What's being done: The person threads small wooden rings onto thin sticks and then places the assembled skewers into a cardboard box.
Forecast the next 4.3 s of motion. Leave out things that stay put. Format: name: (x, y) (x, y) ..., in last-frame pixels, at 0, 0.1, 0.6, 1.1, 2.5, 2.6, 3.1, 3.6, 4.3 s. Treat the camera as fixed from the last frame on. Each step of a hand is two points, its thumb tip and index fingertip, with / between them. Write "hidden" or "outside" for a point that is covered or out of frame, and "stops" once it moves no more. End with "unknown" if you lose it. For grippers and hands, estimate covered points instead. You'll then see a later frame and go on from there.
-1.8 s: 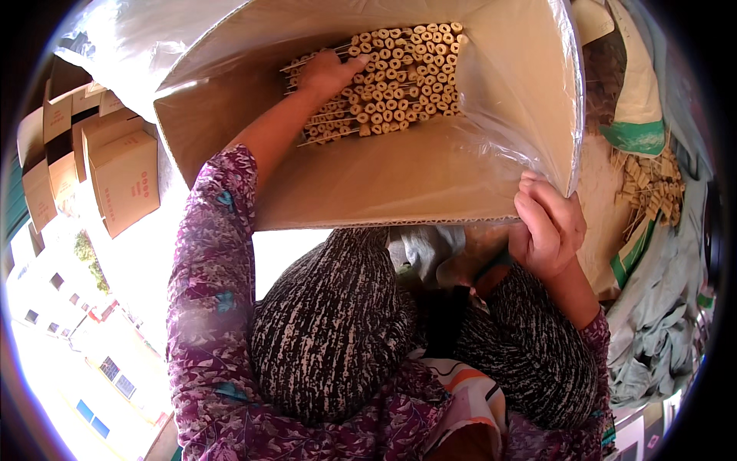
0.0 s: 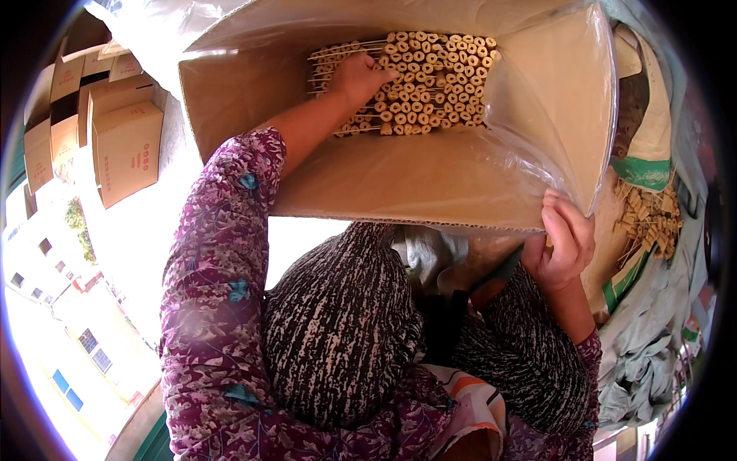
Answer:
plastic-lined cardboard box: (403, 109) (403, 110) (410, 113) (412, 110) (454, 105) (480, 81) stops
left hand: (392, 74)/(373, 74) (392, 67)/(374, 74) (386, 75)/(377, 61) (404, 98)/(406, 53) (523, 140)/(510, 94) (539, 306)/(552, 246) (533, 283)/(539, 275) (534, 228)/(536, 223) (536, 210)/(535, 207)
right hand: (543, 215)/(547, 207) (542, 214)/(547, 206) (537, 214)/(540, 214) (535, 210)/(540, 212) (555, 272)/(569, 270) (563, 244)/(573, 239) (618, 245)/(632, 246) (600, 237)/(592, 239) (561, 286)/(549, 285)

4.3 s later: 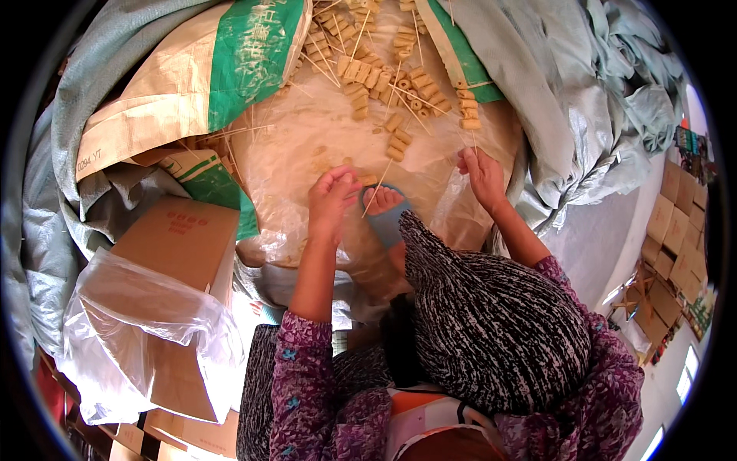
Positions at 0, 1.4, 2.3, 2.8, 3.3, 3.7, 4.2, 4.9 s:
bunch of ring skewers: hidden (355, 160) (326, 169) (316, 155) (311, 171) (315, 169) (317, 164) (325, 167)
left hand: (347, 174)/(349, 166) (336, 154)/(341, 140) (296, 160)/(317, 146) (282, 163)/(309, 144) (295, 160)/(300, 147) (299, 160)/(303, 146) (289, 163)/(303, 139) (301, 162)/(316, 144)
right hand: (464, 151)/(460, 162) (388, 200)/(399, 200) (391, 129)/(399, 133) (381, 218)/(395, 218) (380, 208)/(388, 205) (380, 134)/(389, 134) (358, 186)/(370, 191) (359, 194)/(367, 197)

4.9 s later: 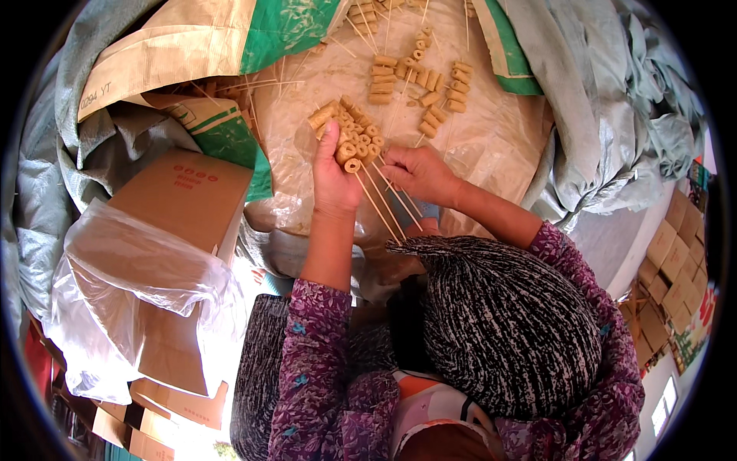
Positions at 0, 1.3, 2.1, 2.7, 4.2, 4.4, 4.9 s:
bunch of ring skewers: (351, 134) (345, 133) (351, 130) (342, 137) (253, 308) (103, 401) (208, 226)
left hand: (328, 124)/(344, 109) (311, 131)/(331, 111) (320, 127)/(338, 107) (310, 135)/(336, 110) (305, 426)/(265, 201) (133, 436)/(61, 318) (233, 235)/(201, 196)
right hand: (384, 167)/(391, 171) (397, 165)/(403, 149) (393, 155)/(391, 146) (388, 159)/(386, 141) (378, 148)/(351, 140) (366, 168)/(348, 156) (379, 187)/(365, 172)

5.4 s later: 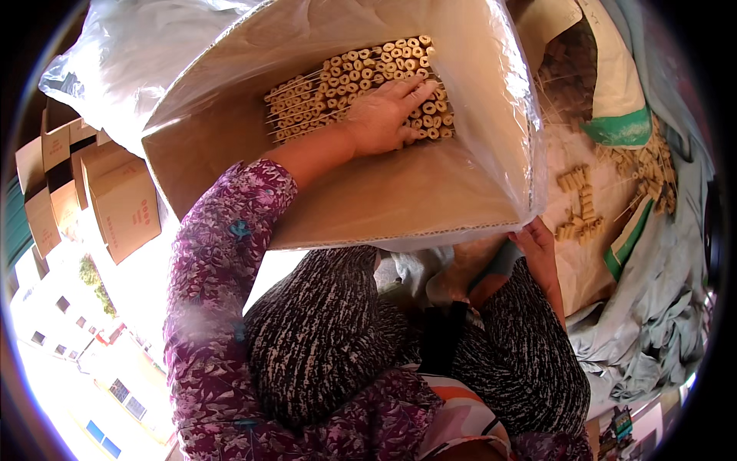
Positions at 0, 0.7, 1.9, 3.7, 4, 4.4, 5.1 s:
bunch of ring skewers: hidden hidden hidden (569, 195) (547, 195) (523, 187) (506, 161)
left hand: (416, 133)/(431, 84) (411, 125)/(431, 87) (411, 102)/(413, 81) (525, 202)/(523, 194) (553, 194)/(550, 173) (532, 179)/(532, 166) (511, 146)/(516, 142)
right hand: (517, 227)/(513, 211) (512, 228)/(508, 213) (509, 230)/(504, 217) (579, 230)/(579, 231) (543, 231)/(543, 235) (521, 231)/(520, 231) (564, 183)/(571, 171)

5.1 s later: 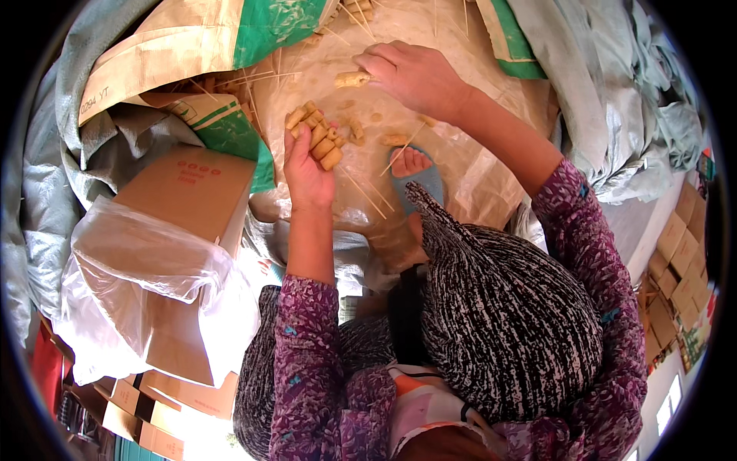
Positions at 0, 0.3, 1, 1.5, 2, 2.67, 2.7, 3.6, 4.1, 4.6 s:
bunch of ring skewers: (316, 135) (345, 119) (357, 111) (329, 117) (346, 123) (336, 130) (336, 130) (355, 111) (342, 122) (350, 118)
left hand: (299, 125)/(308, 108) (303, 113)/(329, 94) (347, 104)/(324, 91) (326, 108)/(321, 92) (343, 118)/(343, 102) (323, 125)/(328, 107) (324, 124)/(329, 106) (314, 114)/(340, 92) (305, 117)/(334, 91) (303, 119)/(335, 87)
right hand: (378, 82)/(368, 65) (355, 96)/(354, 96) (377, 115)/(371, 109) (380, 45)/(385, 46) (371, 8)/outside (457, 109)/(461, 109) (457, 112)/(462, 113) (398, 179)/(407, 186) (421, 146)/(423, 159) (405, 174)/(414, 187)

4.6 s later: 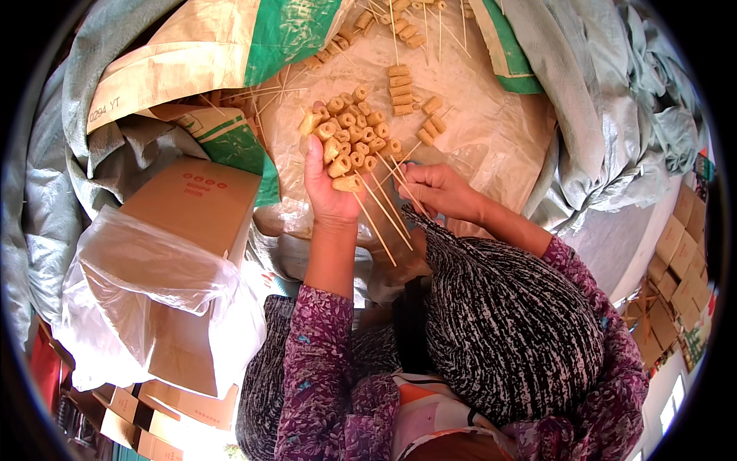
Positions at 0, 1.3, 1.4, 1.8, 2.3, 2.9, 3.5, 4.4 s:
plastic-lined cardboard box: (170, 271) (170, 271) (170, 271) (170, 271) (170, 271) (170, 271) (170, 271) (186, 301)
bunch of ring skewers: (349, 136) (641, 223) (678, 296) (697, 319) (704, 227) (681, 247) hidden (159, 225)

